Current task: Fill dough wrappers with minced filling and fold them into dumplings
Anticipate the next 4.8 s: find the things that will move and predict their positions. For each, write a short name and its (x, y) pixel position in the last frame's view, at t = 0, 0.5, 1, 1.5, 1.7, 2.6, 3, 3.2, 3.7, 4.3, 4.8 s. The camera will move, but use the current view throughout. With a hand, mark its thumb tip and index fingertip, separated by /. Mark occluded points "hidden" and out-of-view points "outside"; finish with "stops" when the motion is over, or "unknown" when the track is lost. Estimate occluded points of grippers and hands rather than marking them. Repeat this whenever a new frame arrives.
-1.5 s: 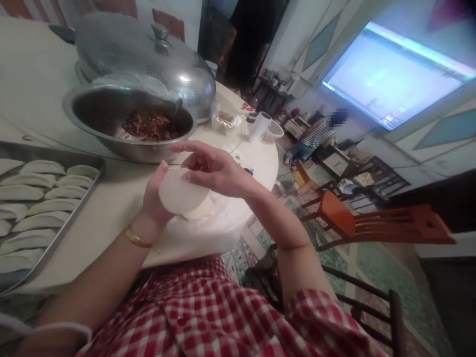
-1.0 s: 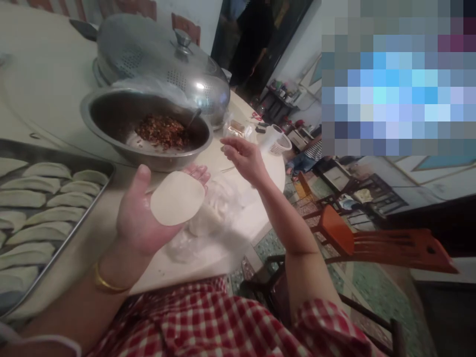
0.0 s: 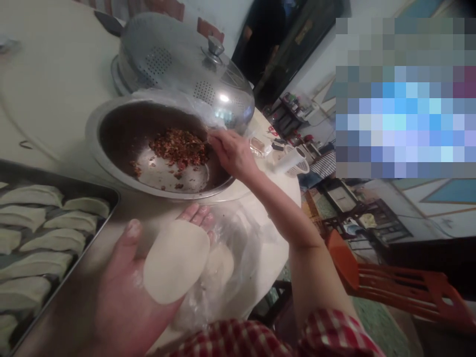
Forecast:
round dough wrapper: (176, 261) (177, 261) (177, 260) (175, 250) (175, 245) (179, 237) (186, 238) stops
metal spoon: (206, 147) (197, 149) (195, 152) (209, 139) (222, 137) (224, 257) (209, 284) (217, 276) (235, 230) (236, 257) (236, 253)
left hand: (137, 222)/(196, 205) (139, 222)/(197, 207) (138, 221)/(195, 207) (140, 216)/(187, 202) (139, 213)/(183, 201) (144, 212)/(189, 199) (159, 215)/(196, 203) (160, 213)/(198, 203) (152, 212)/(196, 200) (156, 213)/(198, 202) (153, 212)/(195, 199)
right hand: (207, 139)/(205, 146) (196, 142)/(197, 151) (194, 144)/(196, 154) (227, 124)/(226, 130) (251, 116)/(248, 128) (262, 294)/(251, 287) (241, 340)/(230, 331) (272, 315)/(254, 314) (276, 226)/(267, 226) (283, 283)/(265, 285) (284, 266)/(271, 267)

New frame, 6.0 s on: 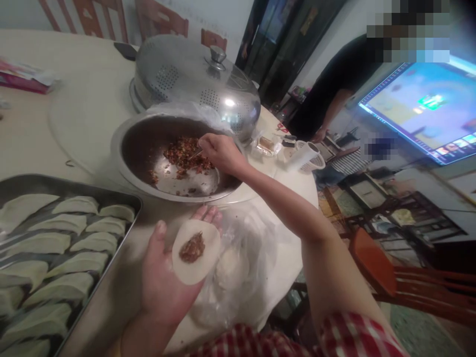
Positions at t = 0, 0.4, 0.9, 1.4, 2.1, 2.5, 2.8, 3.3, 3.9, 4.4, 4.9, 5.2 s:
round dough wrapper: (196, 251) (194, 249) (190, 241) (194, 238) (197, 238) (196, 237) (196, 239) (194, 242) (226, 269) (245, 295) (243, 290) (247, 297)
metal spoon: (198, 155) (186, 174) (226, 199) (237, 238) (235, 233) (241, 216) (229, 150) (210, 146) (217, 144) (225, 142) stops
left hand: (165, 220)/(197, 211) (164, 218)/(197, 208) (156, 218)/(190, 199) (158, 217)/(200, 201) (160, 214)/(201, 200) (161, 217)/(202, 200) (166, 215)/(202, 201) (170, 214)/(201, 201) (211, 237)/(239, 224) (233, 257)/(254, 242) (226, 251)/(249, 242) (232, 252)/(253, 240)
right hand: (199, 142)/(198, 152) (197, 154)/(195, 161) (277, 177)/(262, 184) (296, 247)/(278, 244) (290, 234)/(272, 236) (300, 216)/(282, 214) (247, 140)/(242, 145) (217, 130)/(218, 135) (347, 252)/(330, 237) (284, 225)/(278, 220) (324, 272)/(288, 236) (257, 305)/(249, 260)

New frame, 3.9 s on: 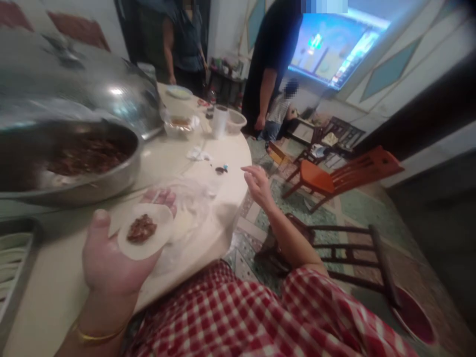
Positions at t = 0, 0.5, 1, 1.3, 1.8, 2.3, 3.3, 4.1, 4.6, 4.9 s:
round dough wrapper: (145, 230) (176, 240) (176, 238) (177, 240) (162, 234) (171, 230) (156, 222) (170, 221) (167, 221) (166, 220)
left hand: (104, 211)/(148, 194) (146, 219)/(174, 202) (139, 218)/(176, 206) (141, 215)/(175, 202) (120, 212)/(163, 199) (132, 210)/(172, 195) (113, 216)/(161, 192) (124, 205)/(167, 188) (126, 203)/(166, 188) (122, 203)/(163, 187)
right hand: (245, 174)/(239, 172) (214, 182)/(214, 182) (224, 193)/(206, 186) (188, 241)/(171, 216) (211, 195)/(203, 185) (215, 175)/(214, 181) (150, 298)/(134, 247) (226, 184)/(218, 178) (214, 180)/(215, 185) (225, 195)/(208, 187)

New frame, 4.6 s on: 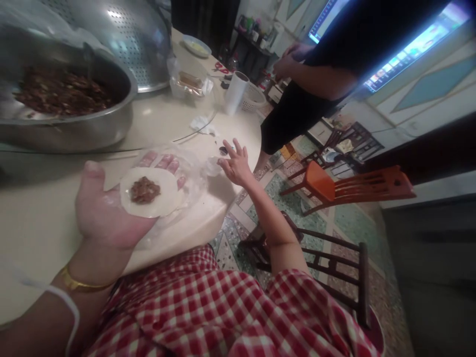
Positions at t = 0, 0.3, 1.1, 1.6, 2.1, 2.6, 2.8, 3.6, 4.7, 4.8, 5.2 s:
round dough wrapper: (151, 192) (149, 190) (132, 195) (141, 202) (138, 199) (145, 203) (146, 206) (140, 210) (141, 210) stops
left hand: (99, 159)/(157, 154) (94, 158)/(153, 152) (62, 161)/(134, 150) (81, 161)/(146, 155) (81, 163)/(144, 155) (89, 167)/(154, 160) (107, 172)/(159, 166) (100, 176)/(161, 173) (108, 175)/(164, 171) (103, 174)/(161, 169) (100, 175)/(162, 171)
right hand: (215, 158)/(216, 164) (224, 179)/(207, 165) (161, 244)/(146, 212) (164, 209)/(158, 181) (161, 220)/(152, 198) (165, 219)/(150, 227) (157, 224)/(150, 228) (139, 224)/(149, 222) (145, 227)/(145, 229) (150, 219)/(153, 222) (151, 211)/(153, 215)

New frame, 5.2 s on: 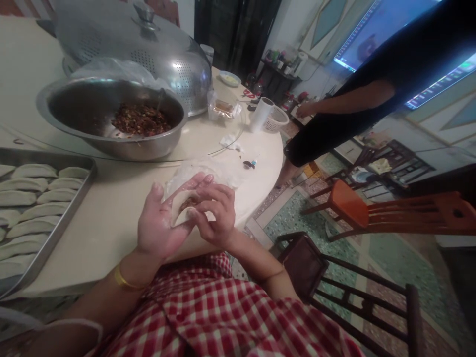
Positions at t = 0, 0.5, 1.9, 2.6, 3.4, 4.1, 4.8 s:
round dough wrapper: (187, 208) (192, 206) (181, 207) (181, 205) (173, 201) (173, 205) (174, 206)
left hand: (163, 177)/(201, 178) (165, 179)/(201, 185) (172, 200)/(174, 195) (170, 202)/(171, 195) (167, 199)/(170, 202) (168, 199)/(173, 204) (166, 205)/(167, 210)
right hand: (192, 208)/(194, 212) (197, 196)/(200, 195) (186, 204)/(186, 193) (185, 200)/(187, 193) (180, 203)/(173, 197) (177, 203)/(178, 196) (185, 203)/(176, 197)

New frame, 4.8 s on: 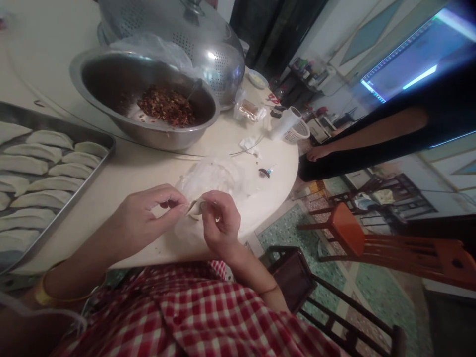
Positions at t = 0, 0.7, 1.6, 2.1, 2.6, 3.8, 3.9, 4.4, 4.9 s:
round dough wrapper: (195, 208) (189, 211) (188, 208) (189, 210) (188, 209) (183, 215) (184, 215) (184, 215) (183, 209)
left hand: (187, 205)/(185, 210) (185, 203)/(182, 209) (179, 204)/(185, 202) (176, 207)/(175, 210) (173, 205)/(177, 203) (179, 212)/(178, 216) (178, 211)/(179, 214) (178, 209)/(176, 212) (177, 214)/(177, 205)
right hand: (205, 207)/(201, 201) (193, 214)/(192, 205) (196, 212)/(197, 201) (201, 211)/(199, 203) (200, 211)/(198, 203) (191, 218)/(187, 209) (191, 219)/(187, 211) (185, 223)/(184, 210) (190, 212)/(187, 207)

